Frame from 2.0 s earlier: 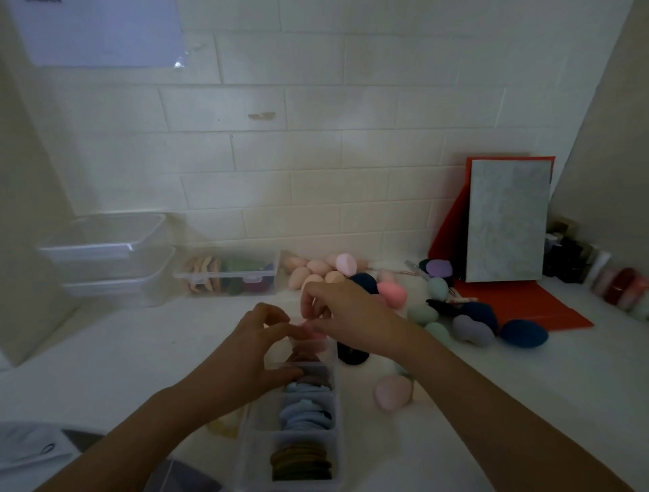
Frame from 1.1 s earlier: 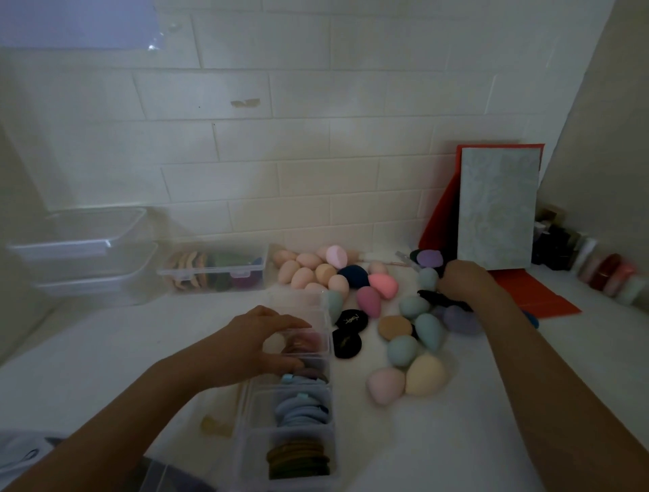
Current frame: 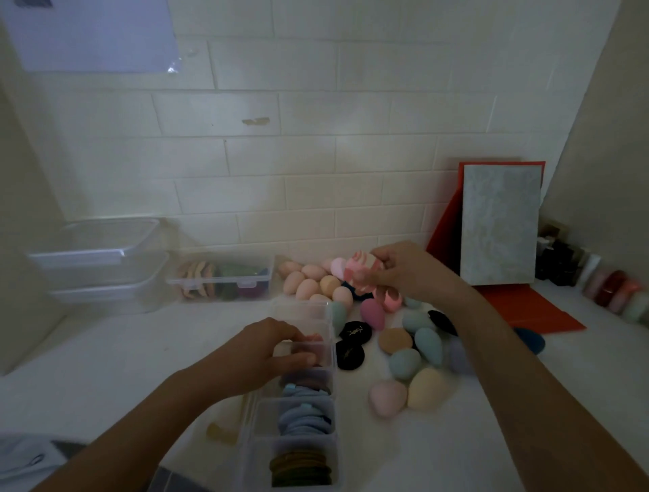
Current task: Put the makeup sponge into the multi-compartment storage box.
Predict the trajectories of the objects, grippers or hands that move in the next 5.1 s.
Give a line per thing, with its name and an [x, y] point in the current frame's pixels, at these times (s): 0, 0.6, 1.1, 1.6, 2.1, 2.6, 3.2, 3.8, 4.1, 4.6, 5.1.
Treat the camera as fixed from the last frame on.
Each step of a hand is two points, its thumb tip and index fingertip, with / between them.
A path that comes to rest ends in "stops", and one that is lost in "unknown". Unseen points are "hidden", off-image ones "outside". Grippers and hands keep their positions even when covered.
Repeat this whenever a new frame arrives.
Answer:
pink patterned powder puff: [362, 268] [317, 301] [306, 318] [308, 340] hidden hidden hidden hidden hidden hidden hidden
round tan powder puff: [396, 340] [396, 340] [396, 340] [396, 340] [396, 340] [396, 340] [396, 340] [397, 336] [398, 321] [401, 331] [320, 294]
left hand: [316, 353]/[316, 341] [316, 345]/[321, 325] [306, 341]/[310, 339] [308, 344]/[313, 335] [311, 341]/[311, 339] [315, 333]/[325, 330] [327, 341]/[309, 363] [323, 331]/[318, 352] [321, 327]/[315, 349] [314, 321]/[316, 344] [319, 327]/[316, 332]
right hand: [354, 277]/[362, 284] [313, 292]/[304, 282] [295, 309]/[290, 302] [303, 323]/[299, 323] [322, 310]/[316, 305] [449, 293]/[432, 291] [390, 328]/[386, 317] [389, 344]/[394, 338] [388, 315]/[390, 316] [389, 322]/[398, 325] [321, 290]/[317, 283]

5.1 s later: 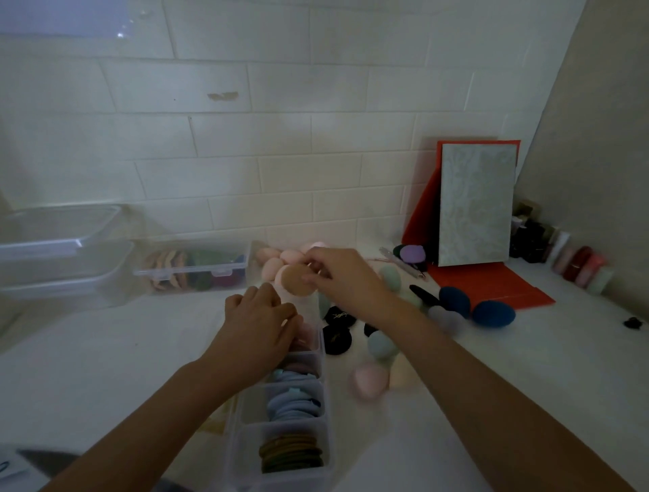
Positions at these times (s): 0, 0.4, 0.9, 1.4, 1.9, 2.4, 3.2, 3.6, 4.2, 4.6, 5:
round tan powder puff: [298, 279] [299, 306] hidden hidden hidden hidden hidden hidden hidden hidden hidden
large round black powder puff: [424, 295] [424, 295] [424, 295] [431, 291] [356, 260] [348, 273] [322, 290] [310, 292] [286, 313] [292, 323] [301, 295]
left hand: [298, 313]/[296, 319] [301, 315]/[301, 313] [301, 313]/[302, 322] [297, 316]/[301, 323] [300, 316]/[311, 320] [296, 310]/[307, 317] [291, 337]/[288, 333] [295, 335]/[302, 311] [288, 346]/[298, 312] [297, 345]/[307, 318] [289, 352]/[299, 344]
right hand: [300, 276]/[296, 268] [300, 292]/[294, 302] [397, 262]/[375, 255] [434, 287]/[424, 283] [354, 250]/[351, 249] [350, 258]/[342, 252] [327, 276]/[318, 270] [321, 278]/[311, 273] [301, 300]/[291, 295] [301, 308]/[292, 302] [312, 283]/[303, 278]

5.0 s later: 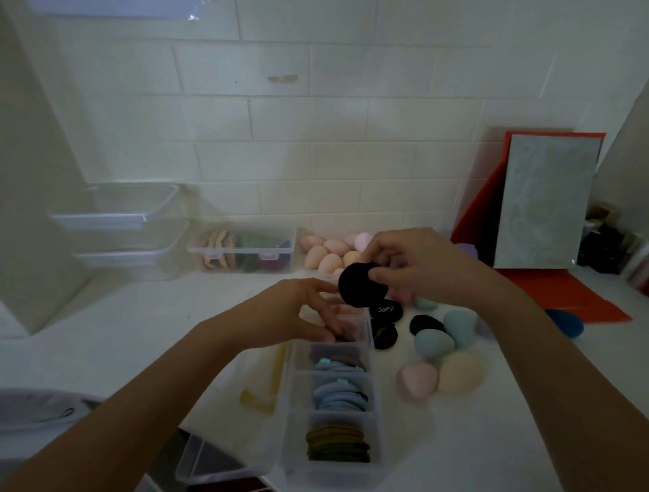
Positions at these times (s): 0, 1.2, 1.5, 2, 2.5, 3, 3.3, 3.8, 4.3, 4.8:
large round black powder puff: [362, 285] [348, 324] [334, 333] [341, 338] [344, 339] stops
black and tan logo puff: [383, 335] [383, 335] [383, 335] [383, 335] [383, 335] [383, 335] [381, 326] [384, 265] [345, 289] [345, 298]
left hand: [338, 341]/[349, 334] [333, 336]/[326, 319] [332, 333]/[322, 320] [330, 332]/[323, 319] [335, 336]/[335, 312] [334, 309]/[344, 299] [339, 299]/[340, 293] [344, 299]/[348, 305] [359, 317]/[353, 321] [357, 316]/[358, 303]
right hand: [366, 274]/[358, 268] [350, 310]/[335, 310] [334, 332]/[327, 338] [339, 326]/[338, 335] [345, 342]/[349, 353] [379, 342]/[380, 327] [374, 337]/[381, 327] [388, 255]/[390, 266] [340, 286]/[349, 284] [350, 297]/[350, 304]

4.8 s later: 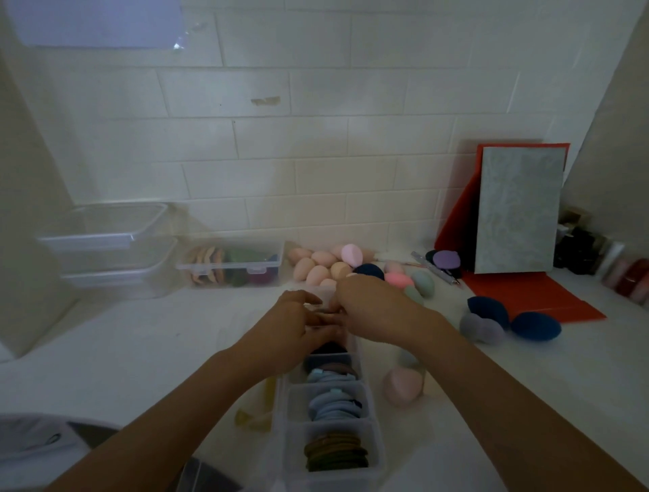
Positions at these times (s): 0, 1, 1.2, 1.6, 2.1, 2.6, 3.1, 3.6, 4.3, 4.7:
black and tan logo puff: [330, 309] [331, 325] [331, 325] [331, 325] [331, 325] hidden hidden hidden hidden hidden
small black powder puff: [411, 333] [411, 333] [411, 333] [415, 334] [370, 286] [331, 313] hidden hidden [341, 321] [341, 321]
black and tan logo puff: [372, 320] [372, 320] [372, 320] [372, 320] [372, 320] hidden hidden hidden [370, 307] [345, 278]
left hand: [342, 325]/[343, 312] [322, 307]/[341, 312] [323, 308]/[344, 311] [323, 307]/[342, 313] [323, 310]/[342, 314] [328, 316]/[337, 324] [334, 320]/[348, 328] [338, 323]/[343, 323] [339, 322]/[341, 297] [345, 325]/[338, 304]
right hand: [336, 307]/[336, 314] [380, 301]/[366, 298] [403, 333]/[407, 317] [401, 332]/[400, 312] [368, 284]/[367, 268] [332, 307]/[334, 307] [330, 306]/[332, 316] [342, 326]/[352, 337] [364, 305]/[377, 304] [343, 267]/[345, 273]

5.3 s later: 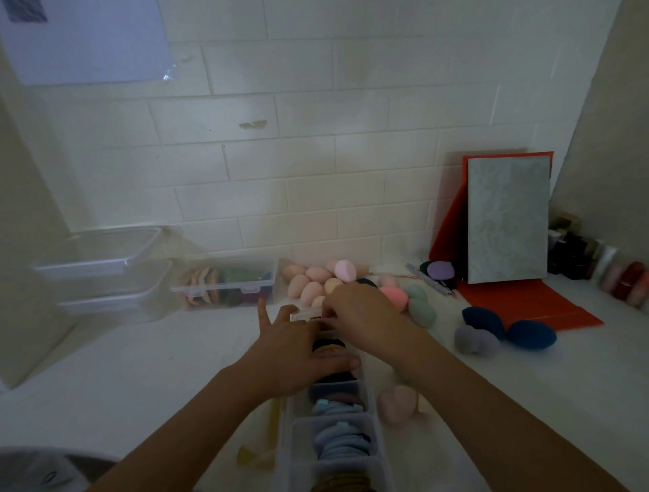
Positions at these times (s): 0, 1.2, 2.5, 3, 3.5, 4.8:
dark green powder puff: [426, 268] hidden [345, 266] [329, 295] [329, 304] hidden
left hand: [357, 356]/[345, 332] [332, 321]/[325, 331] [347, 316]/[331, 329] [337, 312]/[332, 320] [337, 306]/[331, 309] [341, 308]/[328, 312]
right hand: [324, 309]/[327, 311] [413, 261]/[418, 257] [350, 285]/[328, 273] [329, 298]/[328, 293] [330, 294]/[325, 294] [428, 276]/[422, 269]

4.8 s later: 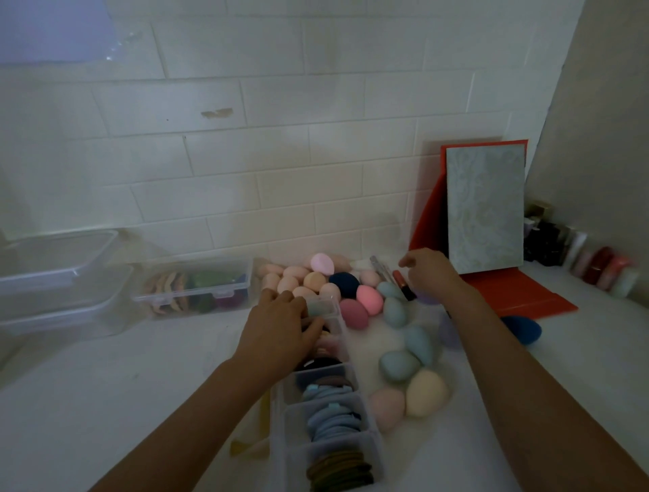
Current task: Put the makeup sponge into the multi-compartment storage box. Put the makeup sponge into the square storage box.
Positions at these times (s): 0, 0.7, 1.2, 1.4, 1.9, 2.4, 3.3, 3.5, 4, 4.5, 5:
clear multi-compartment storage box with yellow handle: [326, 398] [326, 398] [326, 398] [326, 398] [326, 398] [326, 398] [330, 397] [331, 405] [266, 412] [229, 390] [224, 382]
purple powder puff: [427, 296] [427, 289] [313, 302] [319, 301] hidden hidden hidden hidden hidden hidden hidden
left hand: [322, 310]/[309, 314] [317, 317]/[309, 331] [318, 318]/[310, 340] [322, 322]/[317, 340] [326, 317]/[325, 314] [327, 311]/[319, 305] [223, 363]/[210, 370] [221, 399]/[225, 386] [212, 287]/[227, 267] [231, 376]/[230, 309] [194, 421]/[191, 314]
right hand: [410, 270]/[403, 263] [427, 287]/[421, 276] [305, 300]/[309, 299] [306, 305]/[318, 295] [318, 306]/[316, 304] [318, 311]/[317, 312] [330, 305]/[335, 312] [343, 309]/[343, 315] [344, 351]/[336, 338] [303, 364]/[319, 286] [291, 362]/[279, 322]

